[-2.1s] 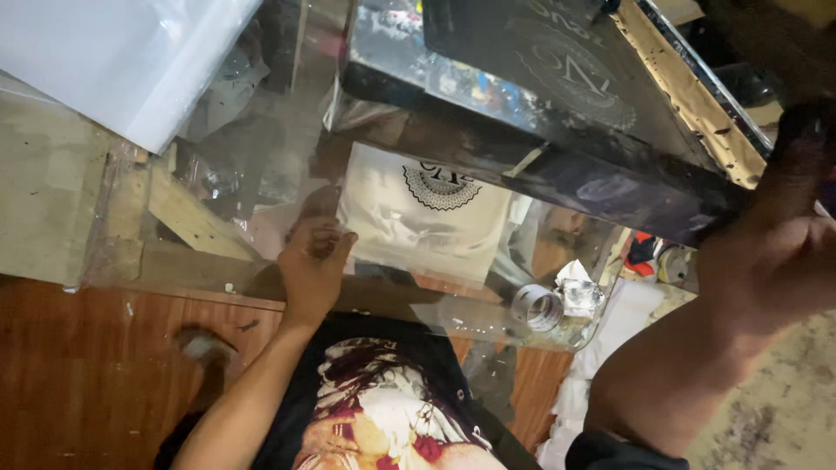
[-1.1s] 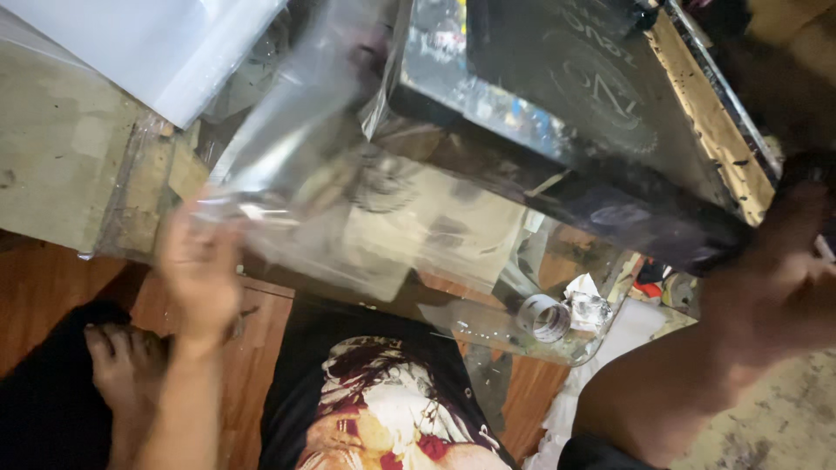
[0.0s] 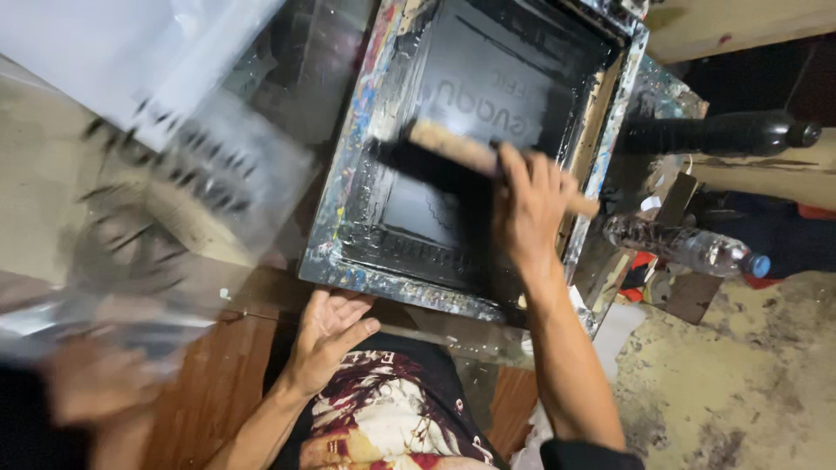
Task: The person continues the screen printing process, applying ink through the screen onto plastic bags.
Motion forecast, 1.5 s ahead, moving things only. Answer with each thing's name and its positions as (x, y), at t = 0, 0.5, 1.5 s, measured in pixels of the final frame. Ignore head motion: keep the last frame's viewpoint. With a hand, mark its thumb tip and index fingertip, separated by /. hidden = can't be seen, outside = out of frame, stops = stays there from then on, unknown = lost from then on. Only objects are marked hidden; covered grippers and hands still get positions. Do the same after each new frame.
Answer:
paint-splattered screen printing frame: (481, 144) (478, 145) (464, 145)
wooden squeegee: (494, 164) (490, 139) (526, 47)
left hand: (372, 332)/(350, 309) (356, 292)/(348, 289) (359, 288)/(355, 296)
right hand: (504, 189)/(503, 152) (501, 170)/(497, 131) (516, 87)/(535, 33)

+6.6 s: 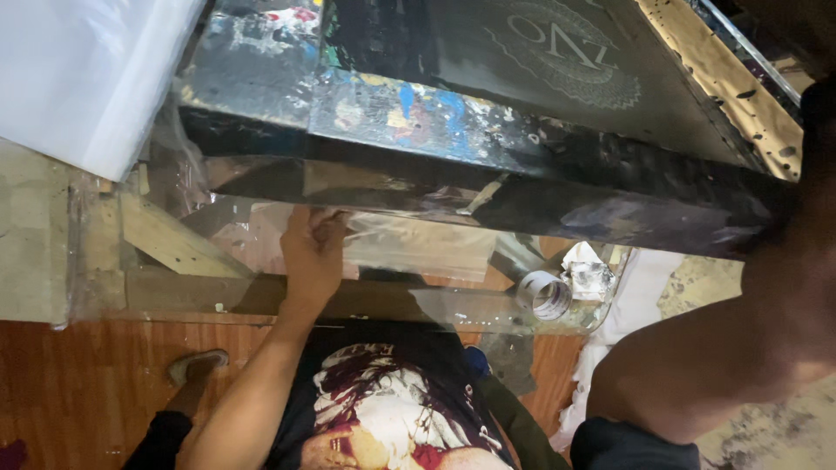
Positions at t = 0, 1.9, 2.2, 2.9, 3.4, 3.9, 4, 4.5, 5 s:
paint-splattered screen printing frame: hidden hidden (483, 111) (475, 108) (461, 110) (447, 111) (447, 105) (450, 111) (452, 104)
wooden squeegee: hidden hidden (781, 69) (620, 192) (468, 258) outside outside (452, 209) (440, 218)
left hand: (344, 224)/(336, 221) (336, 233)/(333, 236) (332, 226)/(329, 232) (372, 293)/(358, 294) (382, 344)/(347, 310) (379, 324)/(341, 313) (378, 324)/(341, 311) (378, 312)/(347, 285) (362, 289)/(347, 276)

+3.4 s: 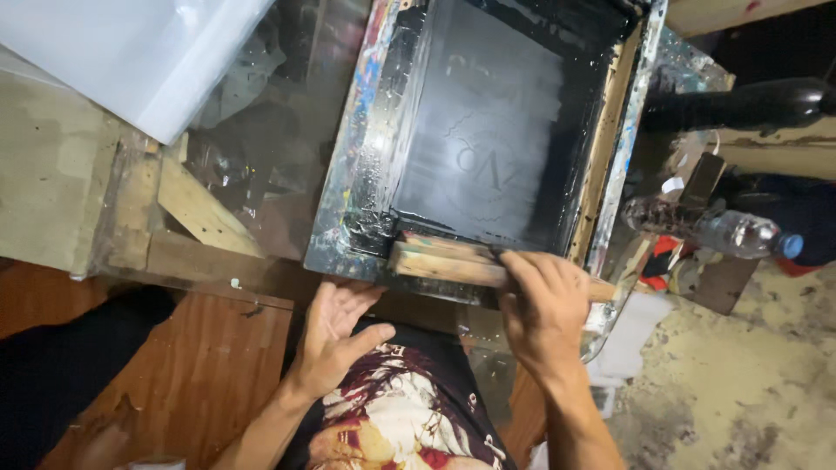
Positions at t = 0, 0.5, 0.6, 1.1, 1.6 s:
wooden squeegee: (486, 268) (547, 3) outside (472, 221) (459, 229)
left hand: (388, 341)/(357, 304) (385, 323)/(349, 308) (384, 323)/(349, 306) (384, 312)/(355, 283) (368, 289)/(355, 275)
right hand: (508, 290)/(508, 265) (548, 58)/(558, 5) (545, 39)/outside (490, 232)/(482, 203) (467, 252)/(460, 221)

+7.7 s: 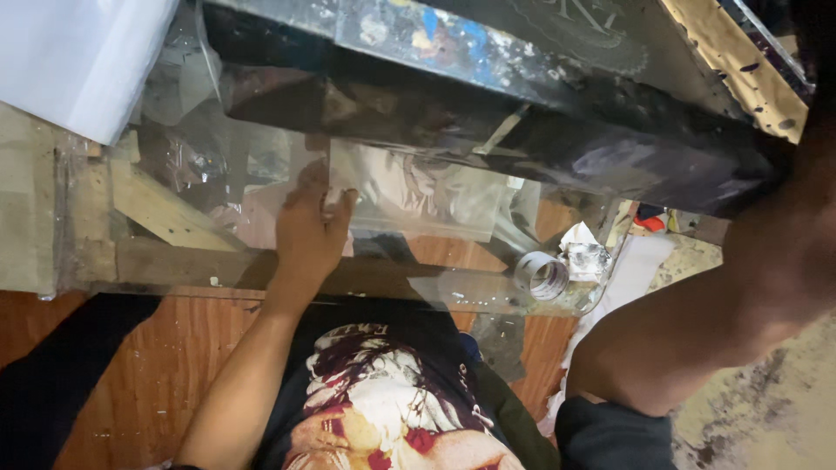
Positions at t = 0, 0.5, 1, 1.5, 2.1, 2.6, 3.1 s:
paint-splattered screen printing frame: (522, 72) (513, 72) (462, 81) (446, 77) (461, 93) (459, 90) (452, 93)
wooden squeegee: hidden (800, 44) (528, 183) outside (470, 159) (451, 223) outside
clear plastic bag: (418, 193) (423, 214) hidden hidden hidden hidden hidden
left hand: (351, 200)/(327, 167) (368, 237)/(348, 202) (380, 319)/(346, 300) (370, 294)/(341, 293) (369, 295)/(352, 278) (375, 299)/(353, 269) (375, 296)/(340, 291)
right hand: (795, 159)/(822, 93) (800, 124)/(834, 111) (562, 217)/(576, 188) outside (484, 183)/(469, 152) (476, 252)/(463, 223) (508, 9)/outside

